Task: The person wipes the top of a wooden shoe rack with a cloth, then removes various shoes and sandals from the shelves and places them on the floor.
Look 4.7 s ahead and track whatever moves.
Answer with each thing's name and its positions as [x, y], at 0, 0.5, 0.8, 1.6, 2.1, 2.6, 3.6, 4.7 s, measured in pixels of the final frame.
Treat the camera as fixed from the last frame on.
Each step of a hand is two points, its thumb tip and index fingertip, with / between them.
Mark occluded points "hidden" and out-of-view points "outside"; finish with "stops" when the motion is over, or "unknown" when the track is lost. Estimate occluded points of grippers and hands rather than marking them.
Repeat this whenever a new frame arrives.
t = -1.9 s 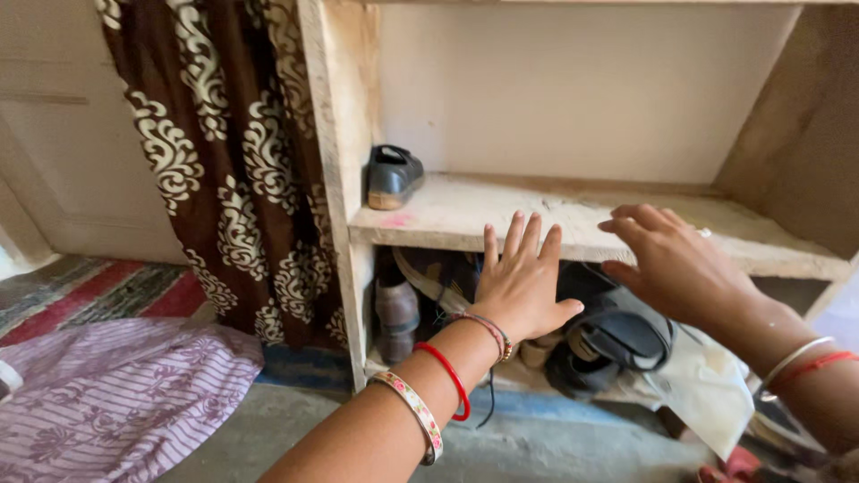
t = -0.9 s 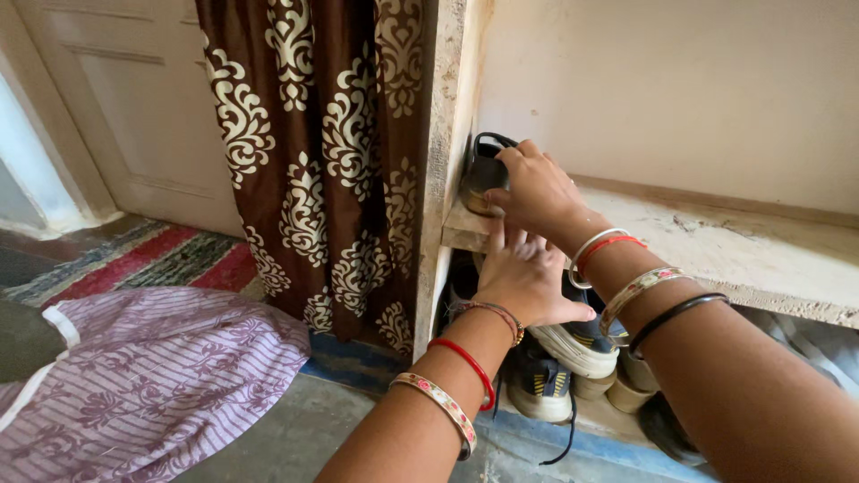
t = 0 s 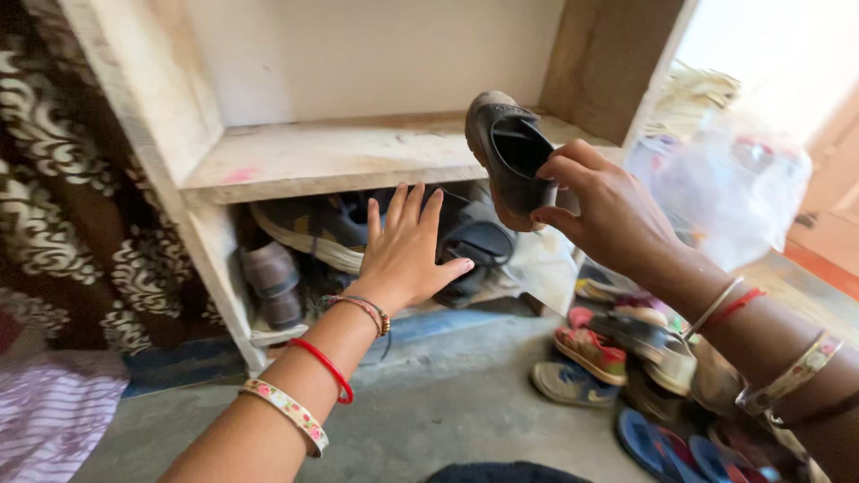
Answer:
small black strap shoe: [510, 158] [782, 358] outside outside outside stops
large black sandal: [472, 235] [472, 235] [472, 235] [472, 235] [472, 235] [472, 235] [453, 221] outside
left hand: [467, 268]/[434, 191] [721, 452]/[695, 346] outside/[812, 423] outside outside [663, 384]/[634, 291] [489, 311]/[464, 248] outside/[758, 386]
right hand: [538, 219]/[542, 181] [769, 407]/[783, 369] outside outside outside [661, 320]/[675, 288] [481, 263]/[490, 220] outside

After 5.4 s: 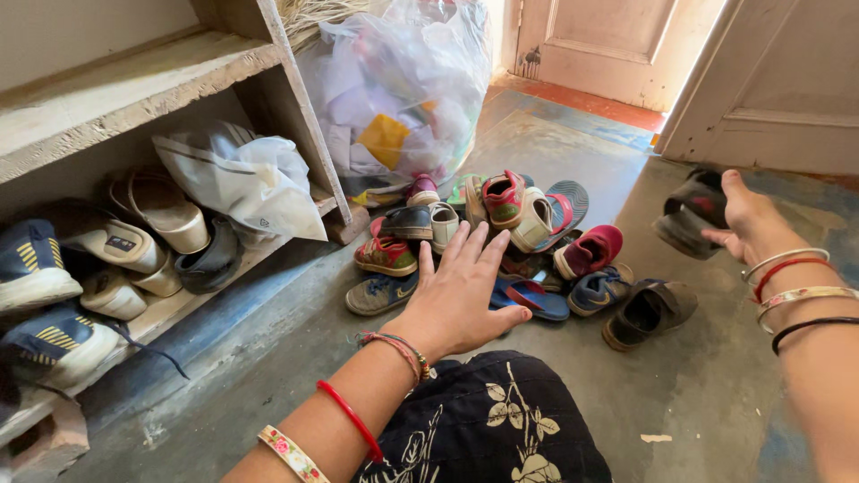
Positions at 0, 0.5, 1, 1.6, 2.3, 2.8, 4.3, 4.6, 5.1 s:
large black sandal: [697, 213] hidden hidden hidden hidden hidden [607, 257] stops
beige thin-strap wedge sandal: [161, 208] [161, 208] [161, 208] [161, 208] [151, 184] [114, 175] [568, 225] [590, 219] [590, 219]
left hand: [526, 318]/[502, 231] [475, 297]/[443, 214] [271, 264]/[218, 203] [32, 208]/outside [19, 244]/outside [40, 253]/outside [457, 301]/[429, 215] [412, 306]/[379, 224] [222, 311]/[154, 248]
right hand: [730, 167]/[726, 187] [548, 148]/[555, 160] [272, 180]/[289, 153] [147, 215]/[158, 180] [159, 217]/[167, 193] [118, 188]/[122, 166] [580, 192]/[581, 196] [498, 179]/[499, 185] [206, 223]/[220, 205]

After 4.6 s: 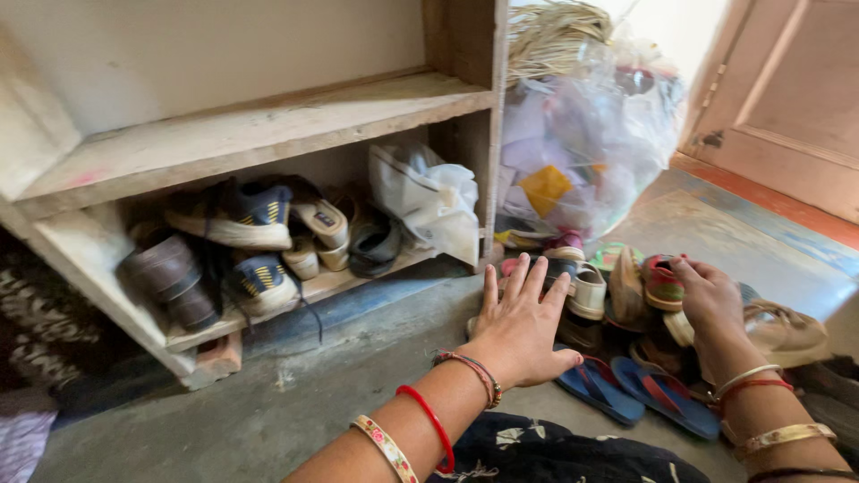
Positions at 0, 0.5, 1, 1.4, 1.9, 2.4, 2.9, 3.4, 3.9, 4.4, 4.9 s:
wedge slide with black straps: [317, 215] [317, 215] [317, 215] [305, 204] [314, 187] [419, 200] [674, 208] [748, 298] hidden hidden hidden
navy sneaker with yellow stripes: [231, 215] [231, 215] [231, 215] [231, 215] [231, 215] [231, 215] [231, 215] [231, 215] [231, 215] [231, 215] [250, 201]
left hand: [578, 362]/[561, 272] [402, 306]/[367, 239] [338, 281]/[295, 227] [333, 283]/[291, 236] [345, 283]/[304, 235] [441, 303]/[403, 236] [591, 360]/[558, 269] [632, 368]/[602, 278] [532, 322]/[497, 247] [356, 278]/[317, 226] [299, 268]/[253, 225]
right hand: [676, 259]/[672, 265] [403, 228]/[413, 216] [324, 230]/[315, 204] [318, 232]/[318, 204] [338, 200]/[341, 180] [465, 211]/[464, 202] [712, 242]/[718, 234] [716, 306]/[749, 306] [561, 254]/[580, 230] [345, 234]/[347, 210] [288, 201]/[295, 179]

